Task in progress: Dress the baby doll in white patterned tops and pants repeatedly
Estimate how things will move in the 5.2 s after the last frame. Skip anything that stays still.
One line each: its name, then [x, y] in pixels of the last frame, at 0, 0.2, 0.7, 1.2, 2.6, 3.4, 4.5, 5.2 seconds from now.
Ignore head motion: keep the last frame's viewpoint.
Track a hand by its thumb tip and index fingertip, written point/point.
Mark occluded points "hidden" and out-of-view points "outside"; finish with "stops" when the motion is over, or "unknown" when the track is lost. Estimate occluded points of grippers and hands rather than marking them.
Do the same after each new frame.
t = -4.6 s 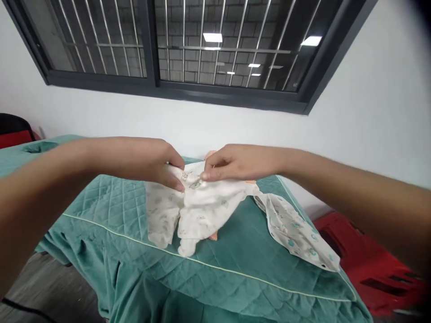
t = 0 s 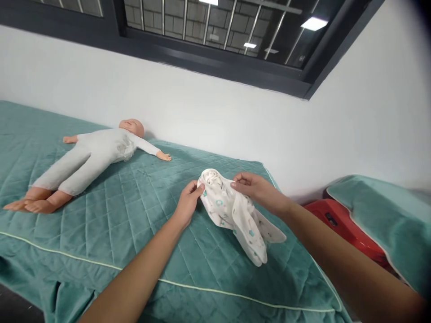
white baby top with teal print: [232, 208] [241, 207] [224, 195] [209, 202] [217, 210] [205, 205] [205, 187] [201, 187]
white baby pants with teal print: hidden [218, 208] [222, 237] [266, 222] [296, 230] stops
left hand: [206, 184]/[206, 188] [202, 179]/[201, 180] [195, 168]/[193, 170] [194, 165]/[185, 166] [186, 157]/[176, 152] [202, 198]/[206, 194] [187, 175]/[194, 168] [148, 160]/[155, 155]
right hand: [230, 183]/[233, 188] [247, 170]/[249, 174] [224, 226]/[223, 212] [279, 220]/[284, 210] [263, 168]/[249, 165] [212, 196]/[212, 185] [215, 188]/[213, 180] [206, 192]/[206, 191]

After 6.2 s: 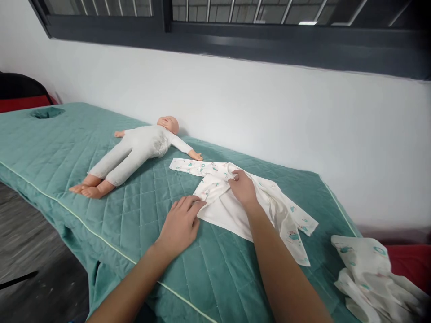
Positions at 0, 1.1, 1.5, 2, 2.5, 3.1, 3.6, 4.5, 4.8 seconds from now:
white baby top with teal print: [244, 202] [244, 204] [235, 201] [234, 202] [241, 206] [240, 207] [233, 203] [228, 203] [227, 203]
left hand: [192, 216]/[206, 203] [212, 215]/[207, 217] [183, 190]/[182, 190] [197, 203]/[202, 200] [218, 219]/[211, 225] [241, 200]/[237, 196] [249, 197]/[246, 186] [268, 183]/[261, 178] [271, 186]/[263, 192]
right hand: [232, 180]/[231, 173] [235, 176]/[233, 171] [224, 168]/[224, 157] [226, 187]/[223, 179] [274, 199]/[273, 197] [273, 198]/[266, 194] [292, 210]/[295, 213] [309, 205]/[315, 203] [310, 211]/[314, 208]

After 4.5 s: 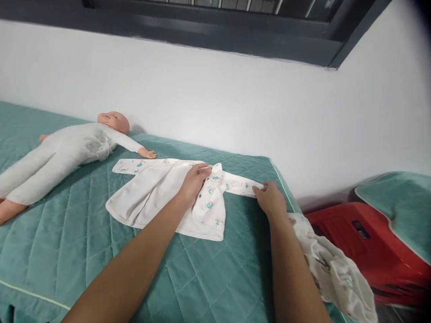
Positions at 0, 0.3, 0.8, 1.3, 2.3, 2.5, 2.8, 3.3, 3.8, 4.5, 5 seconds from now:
left hand: [213, 172]/[210, 167] [216, 174]/[212, 181] [211, 178]/[216, 177] [211, 184]/[221, 176] [242, 207]/[244, 217] [225, 189]/[226, 197] [213, 181]/[216, 175] [216, 170]/[217, 166] [195, 177]/[199, 173] [176, 173]/[177, 160] [176, 173]/[176, 167]
right hand: [256, 186]/[262, 183] [257, 191]/[261, 188] [225, 181]/[228, 179] [233, 180]/[234, 187] [238, 182]/[236, 180] [239, 182]/[240, 177] [238, 184]/[243, 175] [223, 184]/[224, 175] [224, 192]/[219, 173] [198, 177]/[209, 168] [198, 176]/[209, 170]

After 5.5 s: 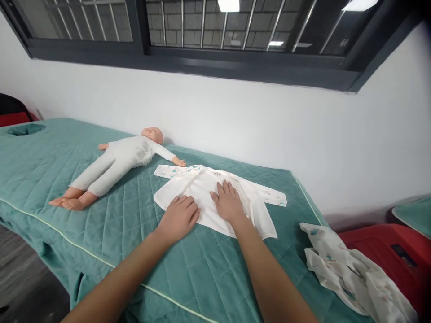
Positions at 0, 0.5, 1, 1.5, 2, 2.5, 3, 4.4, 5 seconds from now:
baby doll: [128, 154] [128, 154] [131, 151] [169, 154] [225, 186] [222, 189] [227, 185] [235, 194] [231, 190]
white baby top with teal print: [212, 201] [205, 200] [205, 200] [205, 200] [205, 200] [191, 209] [195, 203] stops
left hand: [200, 207]/[196, 211] [142, 170]/[143, 172] [115, 142]/[120, 156] [150, 145]/[163, 153] [212, 183]/[217, 182] [195, 180]/[195, 178] [186, 171]/[187, 173] [188, 178]/[187, 177] [198, 164]/[197, 172]
right hand: [212, 192]/[219, 182] [193, 191]/[198, 178] unknown

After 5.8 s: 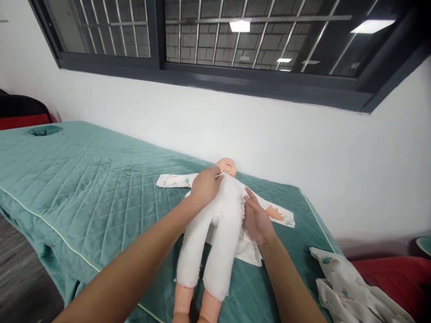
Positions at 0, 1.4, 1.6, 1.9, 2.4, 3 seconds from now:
baby doll: [221, 205] [228, 207] [230, 204] [233, 204] [239, 204] [231, 204]
white baby top with teal print: [209, 208] [208, 213] [206, 210] [206, 208] [222, 216] [243, 228]
left hand: [221, 176]/[221, 177] [222, 184]/[219, 179] [228, 179]/[220, 176] [226, 171]/[227, 175] [263, 196]/[265, 194] [262, 200]/[268, 199]

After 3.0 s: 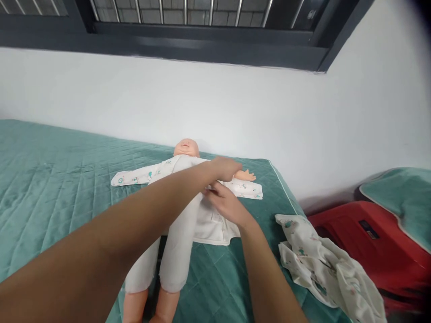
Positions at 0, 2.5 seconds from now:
baby doll: [181, 188] [164, 200]
white baby top with teal print: [205, 211] [166, 194]
right hand: [205, 190]/[197, 183] [182, 199]/[176, 172]

